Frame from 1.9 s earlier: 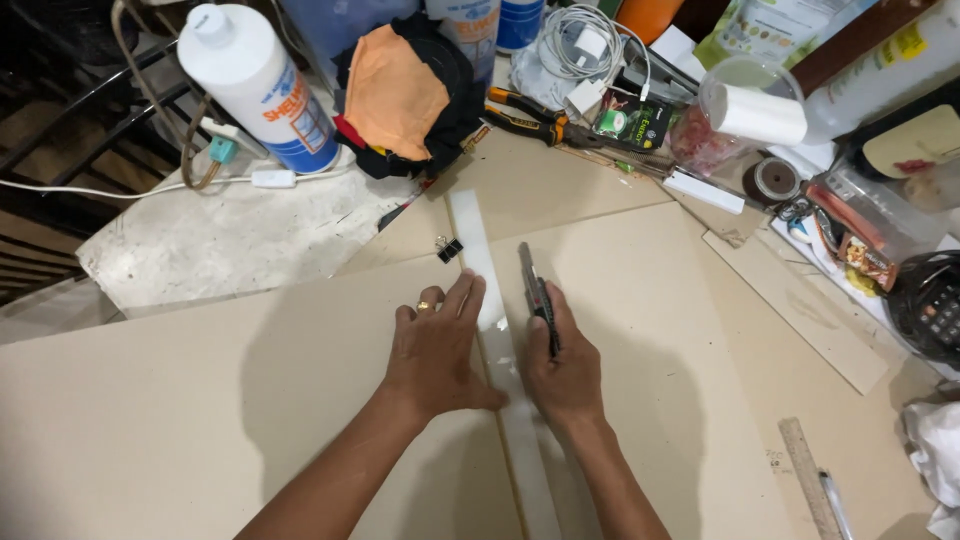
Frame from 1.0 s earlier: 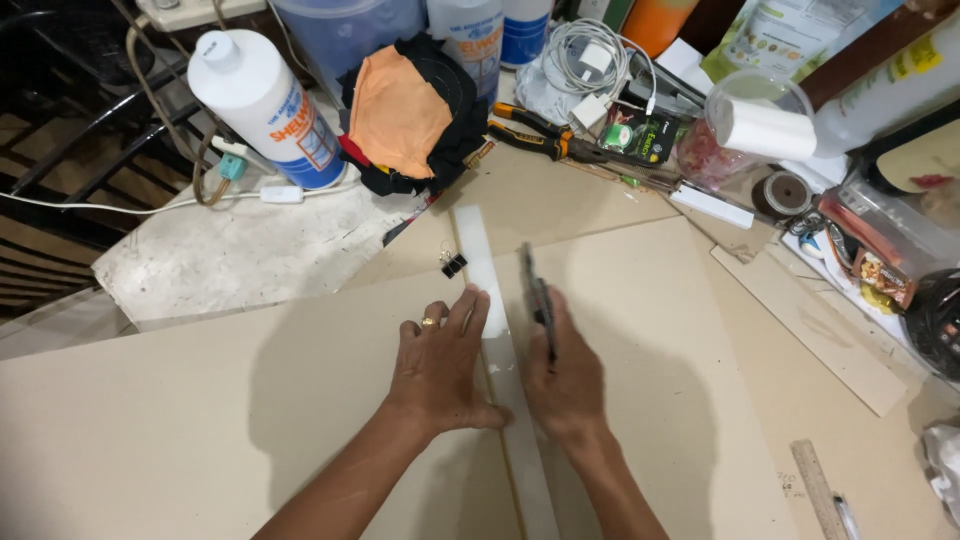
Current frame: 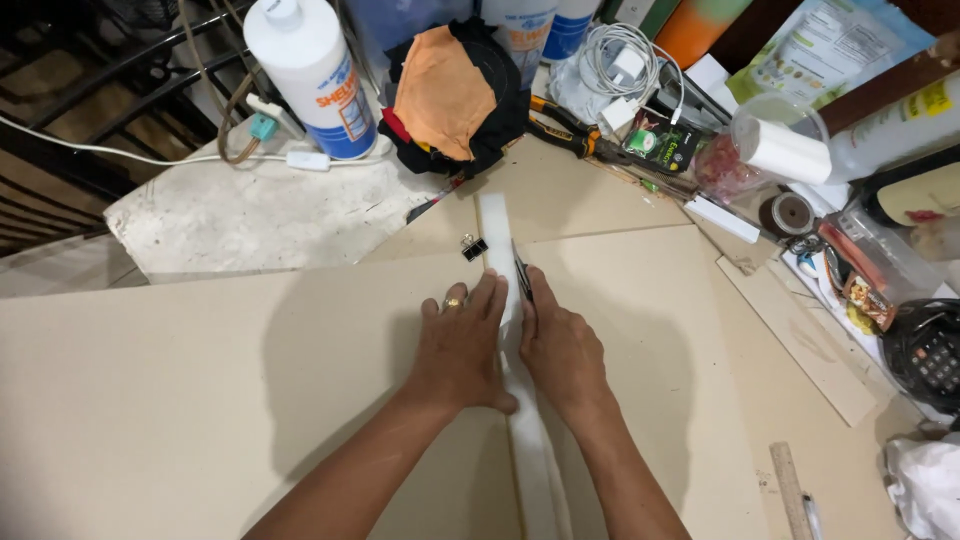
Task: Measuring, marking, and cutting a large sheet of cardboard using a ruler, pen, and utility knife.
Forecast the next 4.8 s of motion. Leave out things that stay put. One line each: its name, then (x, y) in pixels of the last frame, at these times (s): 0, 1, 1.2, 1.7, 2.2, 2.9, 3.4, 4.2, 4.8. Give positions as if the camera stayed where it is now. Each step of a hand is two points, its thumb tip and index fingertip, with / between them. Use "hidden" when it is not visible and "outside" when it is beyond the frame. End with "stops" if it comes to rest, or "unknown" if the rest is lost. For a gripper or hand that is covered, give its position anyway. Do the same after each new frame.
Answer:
utility knife: (523, 279) (547, 446) (549, 450) (560, 514) outside outside (537, 300) (526, 285) (533, 310)
long white ruler: (521, 397) (523, 418) (526, 436) (533, 481) (534, 483) (535, 478) (531, 427) (529, 428) (532, 444)
left hand: (513, 411)/(503, 286) (514, 418)/(499, 283) (513, 405)/(511, 350) (525, 492)/(513, 353) (525, 491)/(516, 353) (528, 486)/(515, 344) (529, 488)/(517, 345) (521, 487)/(510, 356) (526, 501)/(512, 354)
right hand: (528, 306)/(533, 271) (553, 495)/(560, 441) (553, 495)/(559, 440) outside/(571, 499) outside outside (535, 330)/(546, 287) (524, 305)/(531, 269) (537, 338)/(543, 296)

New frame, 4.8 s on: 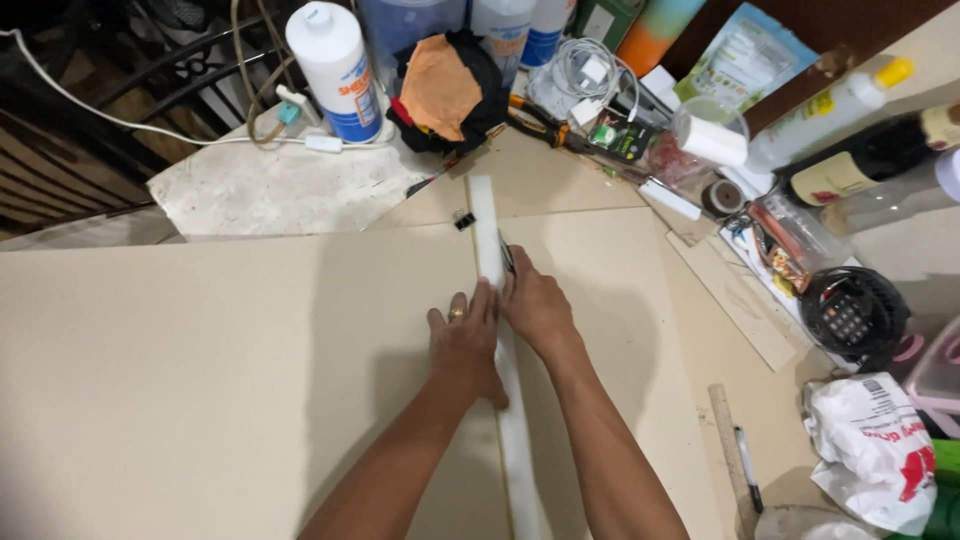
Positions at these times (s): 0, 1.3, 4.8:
utility knife: (507, 258) (539, 496) hidden
long white ruler: (506, 368) (506, 407) (514, 412)
left hand: (500, 410)/(491, 299) (502, 419)/(492, 296) outside
right hand: (509, 277)/(515, 250) (539, 533)/(547, 486) unknown

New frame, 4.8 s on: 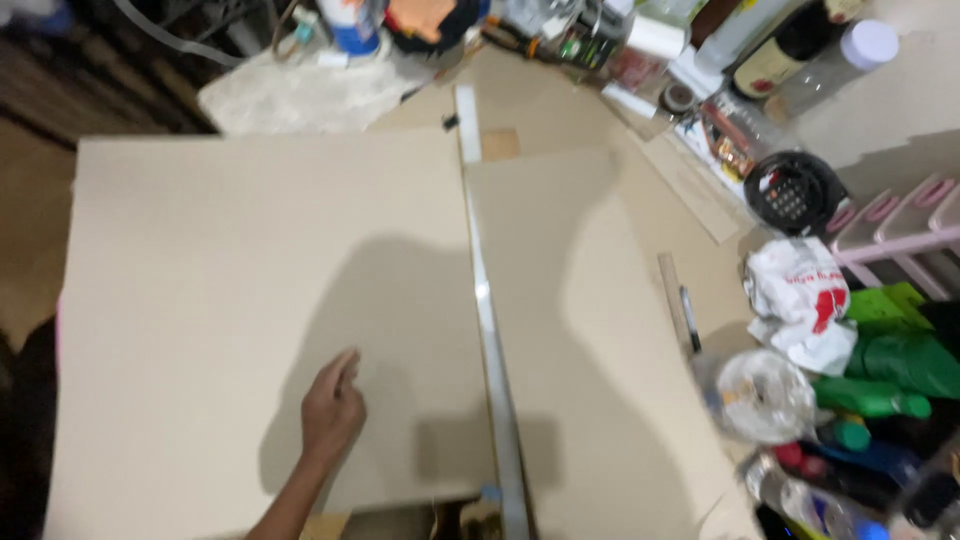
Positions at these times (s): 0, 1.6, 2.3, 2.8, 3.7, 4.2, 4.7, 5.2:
long white ruler: (487, 322) (487, 322) (487, 322) (487, 322) (487, 322) (487, 322) (487, 322) (475, 260)
large cardboard sheet: (270, 322) (270, 322) (270, 322) (292, 329) (274, 308) (268, 302) (268, 313) (264, 301)
black binder clip: (450, 121) (450, 121) (450, 121) (447, 125) (440, 104) (434, 94) (509, 182) (595, 238)
blue binder clip: (490, 494) (483, 500) (464, 424) hidden hidden hidden hidden (555, 269)
left hand: (346, 388)/(350, 357) outside (321, 379)/(335, 356) (79, 346)/(13, 369) (366, 138)/(359, 110) (397, 126)/(396, 118) (361, 145)/(342, 137) (295, 106)/(254, 130)

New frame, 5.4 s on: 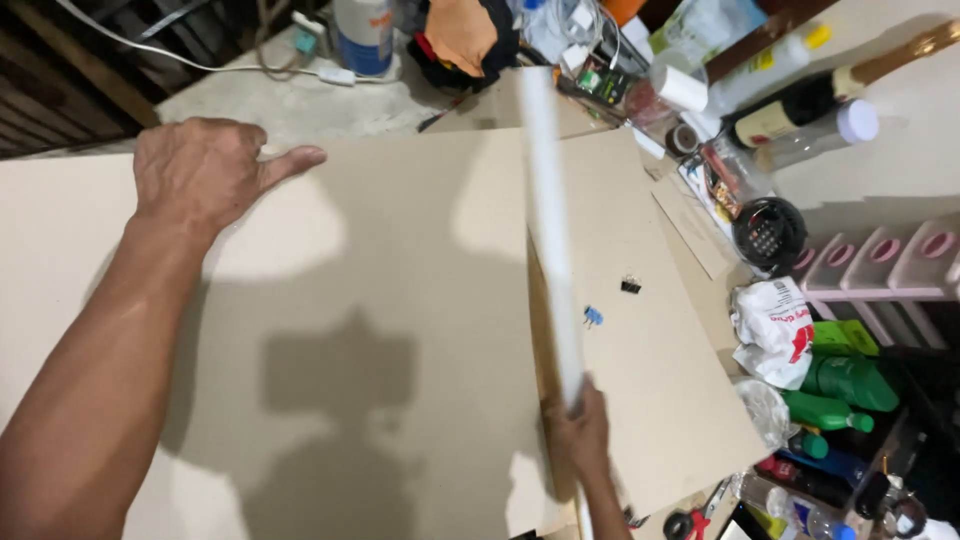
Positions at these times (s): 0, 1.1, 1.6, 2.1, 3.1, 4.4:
long white ruler: (561, 293) (580, 475) (580, 475) (580, 475) (580, 475) (624, 511)
large cardboard sheet: (270, 360) hidden outside (10, 477) (27, 428) (212, 456)
right hand: (559, 400)/(583, 375) (519, 482)/(546, 445) unknown

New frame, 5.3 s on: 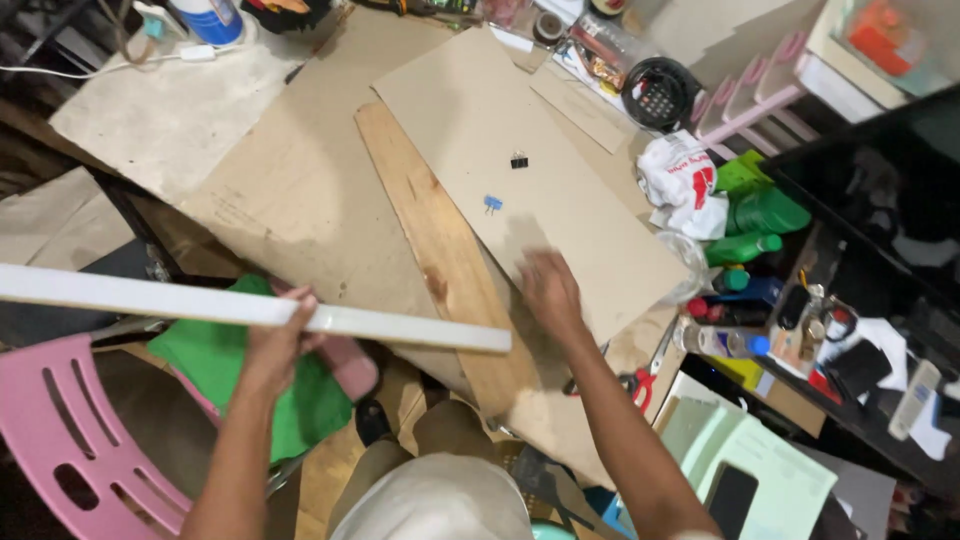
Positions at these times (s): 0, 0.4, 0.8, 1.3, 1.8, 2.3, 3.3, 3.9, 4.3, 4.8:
long white ruler: (225, 307) (299, 248) (288, 244) (228, 249) (555, 111) (702, 137) (423, 237) (438, 250) stops
narrow cardboard panel: (525, 183) (525, 183) (525, 183) (525, 183) (525, 183) (434, 206) (420, 274) (366, 276) (366, 265) (57, 84)
blue binder clip: (492, 202) (495, 186) (431, 183) (258, 142) stops
red and black scissors: (645, 378) (645, 378) (645, 378) (645, 378) (645, 378) (645, 378) (645, 378) (641, 380) (603, 407) (501, 355)
left hand: (314, 300)/(304, 290) (338, 263)/(326, 278) (359, 293)/(354, 301) (336, 302)/(337, 306) (501, 253)/(500, 255) (444, 283)/(437, 302) (243, 386)/(252, 374) (211, 368)/(209, 367) (240, 324)/(240, 320) outside
right hand: (523, 269)/(525, 258) (505, 180)/(498, 182) (440, 183)/(434, 170) (327, 258)/(329, 228) (590, 309)/(602, 310) (616, 395)/(629, 381) (480, 360)/(490, 357) (619, 387)/(634, 394) (591, 427)/(590, 418) (487, 376)/(490, 360)

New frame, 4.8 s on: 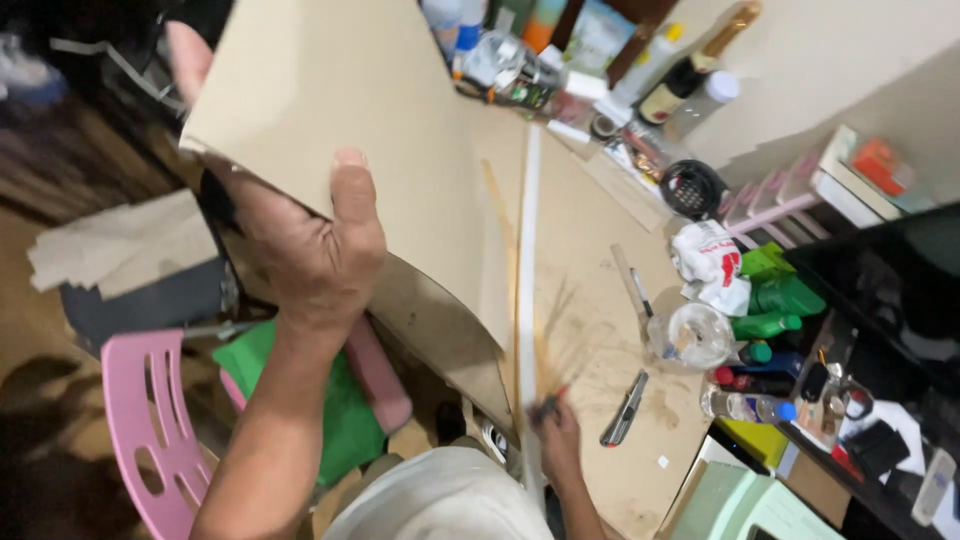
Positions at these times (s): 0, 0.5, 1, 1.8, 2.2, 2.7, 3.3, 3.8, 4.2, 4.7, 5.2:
narrow cardboard panel: (375, 135) (330, 266) (463, 324) (486, 354) (487, 353) (484, 360) (472, 344) (366, 320) (377, 322) (362, 338) (421, 322)
red and black scissors: (555, 396) (567, 380) outside outside outside outside outside (640, 481) (647, 462) stops
left hand: (343, 164)/(249, 112) (305, 374)/(189, 330) (426, 475)/(435, 463) (530, 522)/(541, 528) (531, 525)/outside (535, 520)/(538, 539) (516, 521)/(520, 517) (244, 440)/(233, 414) (231, 430)/(224, 412) (234, 397)/(238, 405) (493, 196)/(477, 172)
right hand: (542, 413)/(544, 399) (549, 401)/(562, 391) outside outside outside outside outside (623, 485)/(643, 507) (623, 466)/(631, 468) (569, 337)/(574, 337) (586, 308)/(581, 307)

